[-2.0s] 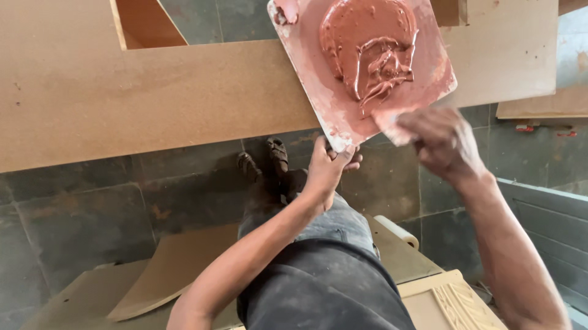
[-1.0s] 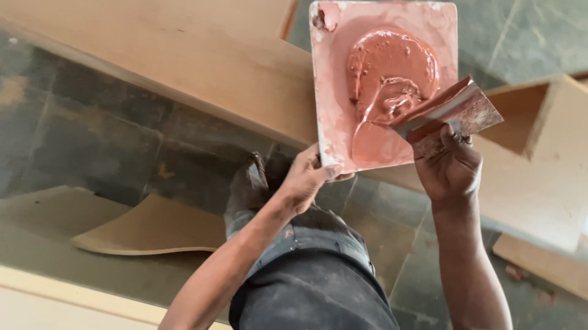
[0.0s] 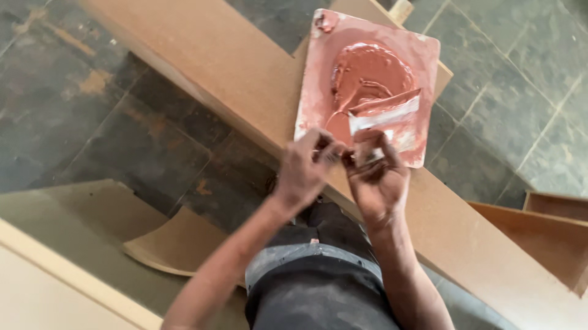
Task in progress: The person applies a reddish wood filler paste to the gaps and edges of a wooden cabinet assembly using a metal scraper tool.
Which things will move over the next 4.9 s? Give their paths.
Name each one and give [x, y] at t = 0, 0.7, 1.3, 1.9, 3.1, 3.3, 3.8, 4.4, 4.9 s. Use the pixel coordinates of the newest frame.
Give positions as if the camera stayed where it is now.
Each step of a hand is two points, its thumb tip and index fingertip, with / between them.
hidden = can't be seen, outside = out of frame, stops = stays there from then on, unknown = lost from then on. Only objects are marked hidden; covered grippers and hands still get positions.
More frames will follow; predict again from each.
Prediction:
flat metal scraper: [385, 124] [312, 217] [282, 263] [264, 275] [286, 235] [292, 221] [266, 231] [275, 254] [273, 261]
left hand: [345, 145]/[334, 144] [286, 217]/[283, 199] [256, 266]/[256, 257] [241, 278]/[237, 267] [261, 238]/[254, 218] [267, 229]/[249, 212] [248, 239]/[244, 233] [255, 260]/[253, 253] [253, 264]/[250, 259]
right hand: [388, 142]/[382, 134] [339, 178]/[314, 184] [313, 232]/[266, 228] [318, 269]/[290, 286] [319, 223]/[288, 192] [331, 240]/[294, 226] [286, 110]/[266, 115] [271, 106]/[245, 110] [263, 107]/[255, 103]

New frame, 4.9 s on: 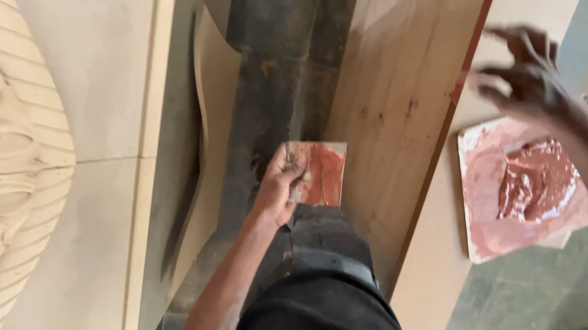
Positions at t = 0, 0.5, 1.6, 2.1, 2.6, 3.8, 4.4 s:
flat metal scraper: [316, 173] [330, 186] [356, 185] [351, 201] [354, 223] [369, 252] [347, 219]
left hand: [304, 155]/[304, 150] [320, 166]/[325, 159] [350, 163]/[355, 157] [344, 178]/[349, 171] [350, 202]/[356, 195] [371, 235]/[368, 204] [338, 204]/[339, 200]
right hand: [474, 92]/[464, 82] [452, 127]/[447, 124] [456, 175]/[454, 151] [461, 114]/[458, 109] [412, 250]/[415, 236] [389, 284]/[411, 256] [409, 263]/[399, 244]

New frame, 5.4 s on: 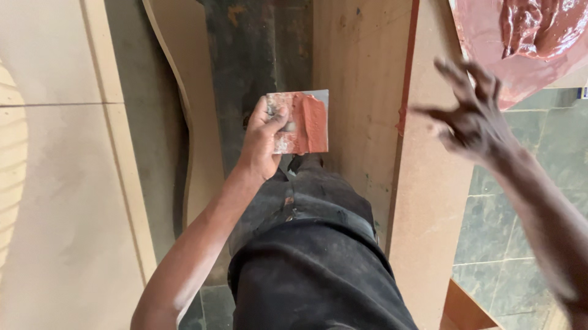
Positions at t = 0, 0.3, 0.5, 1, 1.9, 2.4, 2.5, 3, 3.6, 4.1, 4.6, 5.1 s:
flat metal scraper: [299, 122] [308, 149] [321, 171] [310, 223] [328, 251] [329, 302] [333, 315] [340, 291] [293, 290] [293, 292] [311, 296] [328, 317]
left hand: [286, 105]/[287, 100] [294, 136]/[295, 132] [308, 155]/[307, 150] [298, 209]/[300, 200] [312, 239]/[316, 219] [320, 290]/[320, 261] [325, 304]/[330, 274] [327, 280]/[330, 268] [282, 282]/[283, 275] [282, 283]/[284, 274] [301, 283]/[304, 273] [318, 307]/[321, 295]
right hand: [424, 130]/[412, 112] [399, 115]/[400, 109] [399, 151]/[398, 142] [398, 202]/[393, 178] [402, 200]/[401, 190] outside/[353, 312] outside/[348, 315] outside [426, 252]/[403, 254] [402, 276]/[395, 251] [390, 260]/[398, 242] outside/[382, 323]

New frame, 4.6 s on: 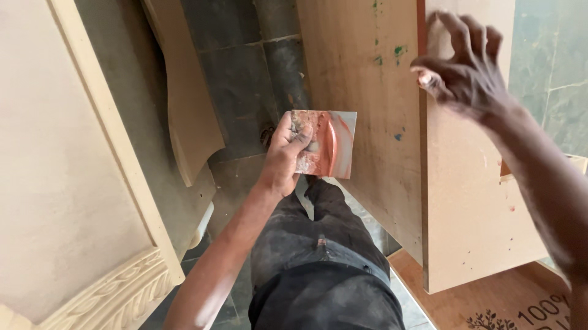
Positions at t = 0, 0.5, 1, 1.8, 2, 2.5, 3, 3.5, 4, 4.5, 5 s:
flat metal scraper: [323, 144] [350, 166] [363, 215] [377, 235] [387, 240] [363, 221] [325, 243] [330, 240] [338, 253] [351, 248] [360, 251]
left hand: [308, 126]/[310, 119] [334, 151]/[336, 142] [346, 206]/[344, 198] [363, 228]/[359, 202] [375, 231]/[359, 201] [348, 215]/[345, 205] [311, 238]/[310, 231] [315, 235]/[316, 228] [326, 246]/[327, 236] [339, 241]/[337, 223] [351, 242]/[351, 228]
right hand: [415, 77]/[421, 72] [424, 209]/[417, 187] [437, 180]/[421, 146] [425, 225]/[418, 211] [415, 262]/[408, 242] [403, 290]/[386, 276] [458, 196]/[421, 196] [420, 219]/[409, 190] [422, 184]/[416, 166] [430, 262]/[424, 234] [418, 259]/[409, 229]

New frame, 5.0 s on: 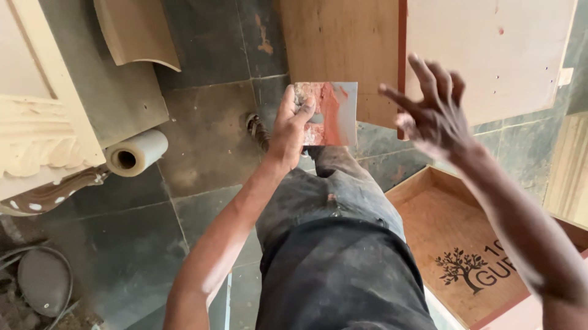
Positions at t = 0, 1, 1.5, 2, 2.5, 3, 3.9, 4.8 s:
flat metal scraper: [325, 114] [356, 126] [388, 143] [407, 180] [459, 210] [453, 209] [485, 141] [423, 169]
left hand: [313, 97]/[315, 86] [335, 115]/[318, 94] [368, 155]/[361, 147] [391, 199]/[363, 193] [444, 227]/[427, 221] [439, 226]/[434, 225] [470, 160]/[447, 164] [412, 184]/[402, 182]
right hand: [394, 115]/[384, 89] [426, 145]/[402, 115] [439, 90]/[423, 128] [422, 153]/[402, 198] [469, 174]/[454, 213] [503, 153]/[487, 184] [490, 117]/[491, 148] [360, 67]/[354, 95]

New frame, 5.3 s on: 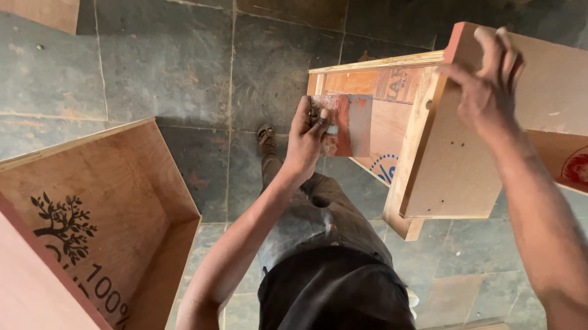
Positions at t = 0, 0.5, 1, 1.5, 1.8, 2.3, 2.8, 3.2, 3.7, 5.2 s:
flat metal scraper: [341, 126] [343, 132] [346, 138] [338, 138] [344, 136] [360, 141] [369, 150] [451, 199] [535, 263] hidden
left hand: [327, 109]/[327, 101] [330, 115]/[331, 109] [334, 121]/[336, 106] [327, 120]/[330, 108] [333, 117]/[336, 108] [349, 122]/[350, 118] [359, 129]/[362, 113] [447, 180]/[454, 163] [528, 249]/[543, 238] [570, 171]/[574, 169]
right hand: [466, 78]/[446, 77] [459, 80]/[431, 47] [479, 62]/[444, 36] [481, 72]/[450, 64] [474, 90]/[437, 64] [469, 84]/[448, 57] [440, 166]/[417, 143] [420, 194]/[471, 173] [494, 255]/[529, 247] outside

